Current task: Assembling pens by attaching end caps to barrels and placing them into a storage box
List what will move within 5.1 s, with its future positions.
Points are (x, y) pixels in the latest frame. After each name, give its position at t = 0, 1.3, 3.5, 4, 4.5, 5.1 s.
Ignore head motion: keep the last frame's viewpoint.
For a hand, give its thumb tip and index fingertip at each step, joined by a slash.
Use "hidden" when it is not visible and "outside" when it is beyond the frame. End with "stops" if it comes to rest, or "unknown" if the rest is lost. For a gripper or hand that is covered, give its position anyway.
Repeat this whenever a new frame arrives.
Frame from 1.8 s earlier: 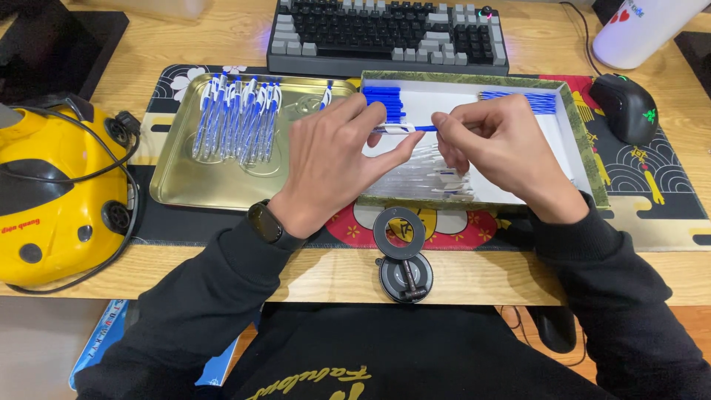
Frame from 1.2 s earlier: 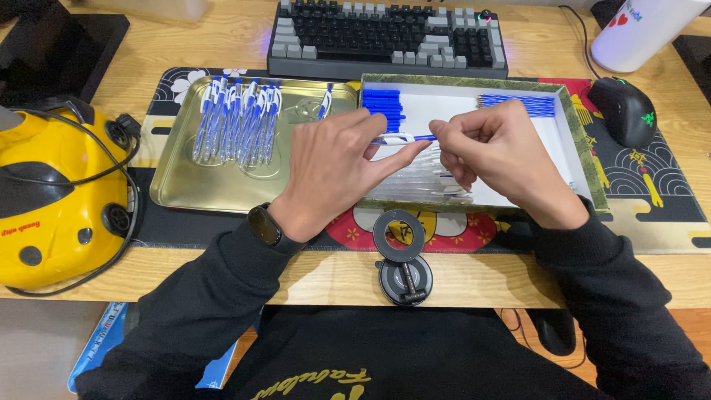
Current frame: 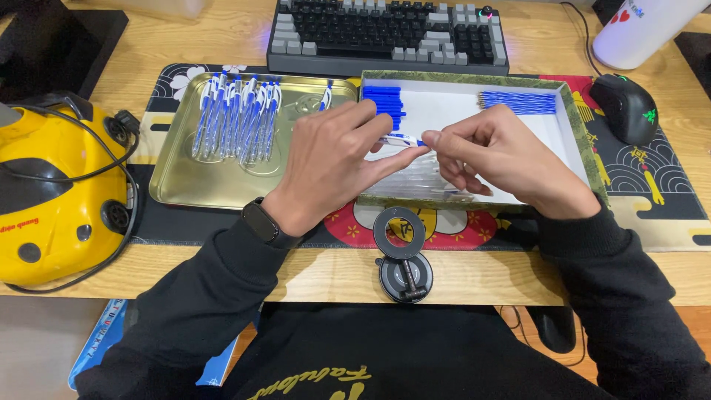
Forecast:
clear pen barrel with white clip: (382, 140) (370, 136) (360, 127) (357, 125) (361, 130) (355, 141)
left hand: (423, 144)/(368, 151) (415, 140)/(353, 155) (400, 125)/(347, 148) (398, 124)/(344, 148) (400, 131)/(349, 151) (405, 169)/(366, 147)
right hand: (420, 137)/(467, 183) (410, 145)/(405, 140) unknown

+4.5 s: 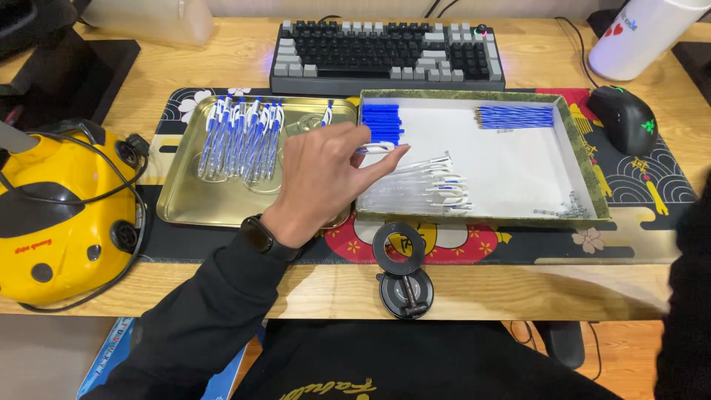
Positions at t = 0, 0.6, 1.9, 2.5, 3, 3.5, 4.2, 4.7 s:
clear pen barrel with white clip: (362, 149) (357, 160) (353, 140) (356, 143) (357, 144) (341, 136) stops
thin blue ink refill: hidden (387, 172) (428, 145) (438, 140) (442, 141) (460, 134) (513, 136) (508, 134)
left hand: (399, 149)/(350, 170) (406, 185)/(367, 165) (391, 149)/(352, 149) (392, 154)/(358, 148) (394, 155)/(361, 151) (389, 152)/(382, 151) (382, 151)/(377, 154) (383, 148)/(374, 155)
right hand: (632, 48)/(593, 54) (407, 180)/(405, 184) (476, 149)/(476, 155) (486, 133)/(491, 145) (489, 135)/(491, 144) (506, 130)/(508, 137) (517, 131)/(509, 134) (516, 140)/(508, 133)

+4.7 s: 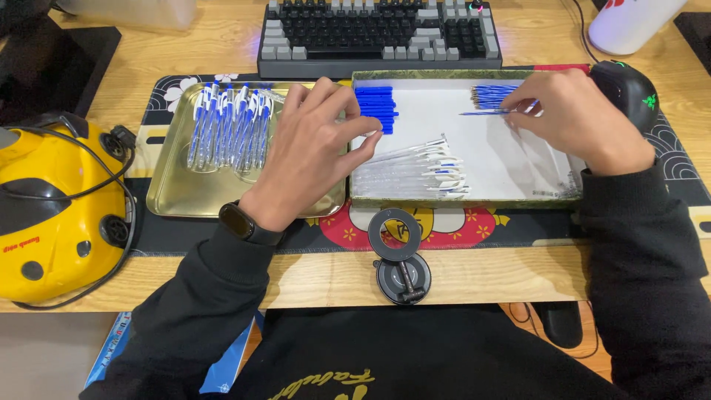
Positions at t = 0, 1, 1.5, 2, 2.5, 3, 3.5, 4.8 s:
clear pen barrel with white clip: (329, 116) (328, 116) (324, 116) (325, 118) (323, 120) (326, 120) (339, 122) (362, 134)
thin blue ink refill: (503, 112) (517, 107) hidden hidden hidden (502, 110) (518, 115) (518, 115)
left hand: (374, 130)/(365, 137) (375, 132)/(369, 138) (376, 133)/(366, 137) (376, 137)/(366, 138) (375, 138)/(368, 138) (380, 143)/(375, 133) (389, 147)/(381, 133) (388, 148)/(392, 131)
right hand: (512, 118)/(503, 111) (543, 106)/(534, 112) (553, 112)/(541, 114) (571, 180)/(559, 189) (496, 147)/(495, 126) (495, 131)/(498, 111) (393, 155)/(382, 153) (576, 191)/(553, 201)

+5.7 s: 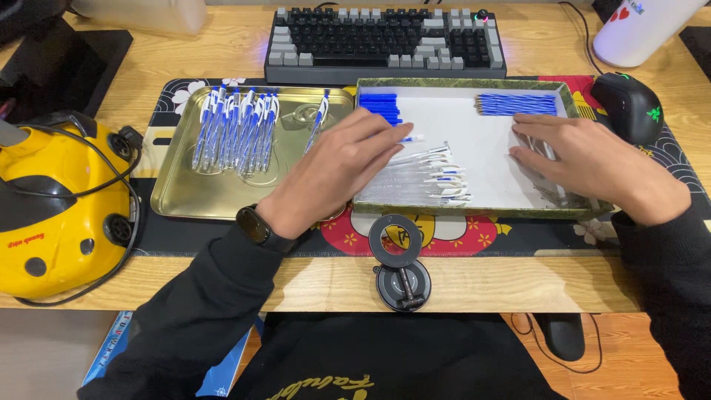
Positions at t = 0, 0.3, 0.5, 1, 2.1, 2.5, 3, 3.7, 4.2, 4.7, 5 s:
clear pen barrel with white clip: (383, 142) (415, 157) (439, 180) (417, 183) hidden hidden hidden hidden hidden hidden hidden
clear pen barrel with white clip: hidden hidden hidden hidden hidden hidden hidden hidden (303, 123) (304, 117) (333, 113)
blue pen end cap: hidden hidden hidden hidden hidden hidden hidden hidden (313, 105) (319, 89) (357, 77)
left hand: (395, 155)/(410, 126) (424, 176)/(442, 144) (443, 192)/(467, 165) (441, 193)/(455, 172) (420, 169)/(409, 182) (420, 166)/(401, 188) (340, 103)/(343, 93) (289, 128)/(286, 126) (291, 136)/(298, 129) (296, 125)/(300, 114) (332, 124)/(343, 97)
right hand: (514, 154)/(515, 127) (515, 150)/(519, 133) (508, 136)/(504, 125) (438, 157)/(437, 159) (501, 164)/(493, 161) (539, 189)/(540, 195) (473, 125)/(468, 127) (412, 165)/(405, 170) (409, 164)/(400, 171) (409, 164)/(401, 168) (407, 162)/(400, 165)

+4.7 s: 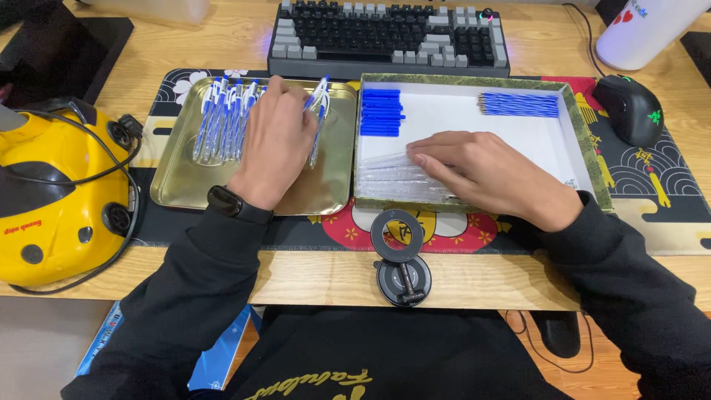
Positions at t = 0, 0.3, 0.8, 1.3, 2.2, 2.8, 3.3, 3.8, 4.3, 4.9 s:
clear pen barrel with white clip: (308, 109) (338, 105) (370, 120) (383, 119) (384, 128) (388, 126) (394, 124) (380, 131) (368, 130) (374, 142)
blue pen end cap: (324, 81) (363, 69) (402, 97) (416, 92) (414, 109) (416, 103) (433, 109) (421, 119) (415, 120) (418, 133)
left hand: (300, 116)/(304, 106) (337, 116)/(349, 89) (372, 126)/(387, 111) (388, 122)/(407, 104) (382, 139)/(404, 114) (378, 141)/(401, 105) (379, 133)/(412, 99) (405, 136)/(396, 130) (401, 133)/(360, 145) (404, 144)/(382, 150)
right hand: (415, 157)/(405, 162) (413, 155)/(404, 159) (408, 145)/(400, 157) (390, 159)/(384, 171) (389, 162)/(395, 178) (386, 160)/(392, 177) (441, 108)/(424, 150) (420, 116)/(414, 152) (429, 115)/(411, 127) (425, 133)/(419, 135)

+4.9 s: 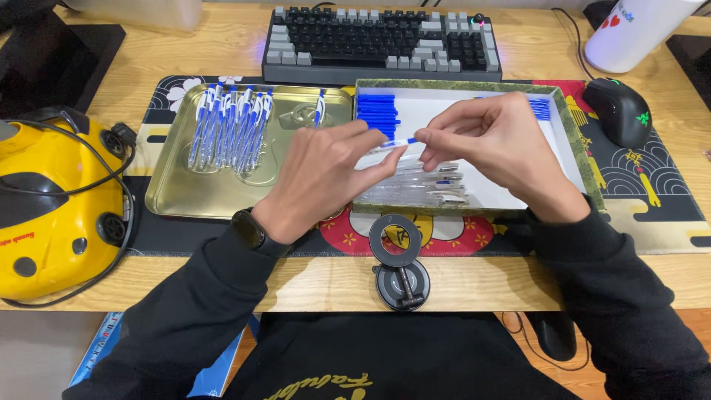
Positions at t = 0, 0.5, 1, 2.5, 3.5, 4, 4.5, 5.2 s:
clear pen barrel with white clip: (372, 149) (372, 154) (365, 147) (270, 108) (261, 107) (264, 108) (286, 99) (298, 102)
blue pen end cap: (416, 140) (427, 143) (425, 142) (401, 112) (362, 128) hidden hidden (376, 130)
thin blue ink refill: hidden hidden hidden (345, 96) (325, 86) (330, 96) (344, 119) (376, 122)
left hand: (402, 151)/(380, 156) (399, 154)/(397, 149) (396, 151)/(380, 151) (343, 103)/(339, 93) (320, 90)/(319, 89) (329, 99)/(329, 99) (355, 126)/(357, 118) (359, 125)/(359, 113)
right hand: (423, 140)/(417, 142) (417, 154)/(408, 149) (424, 153)/(414, 144) (389, 126)/(385, 119) (364, 129)/(368, 131) (357, 128)/(366, 123) (367, 135)/(374, 140) (408, 131)/(409, 136)

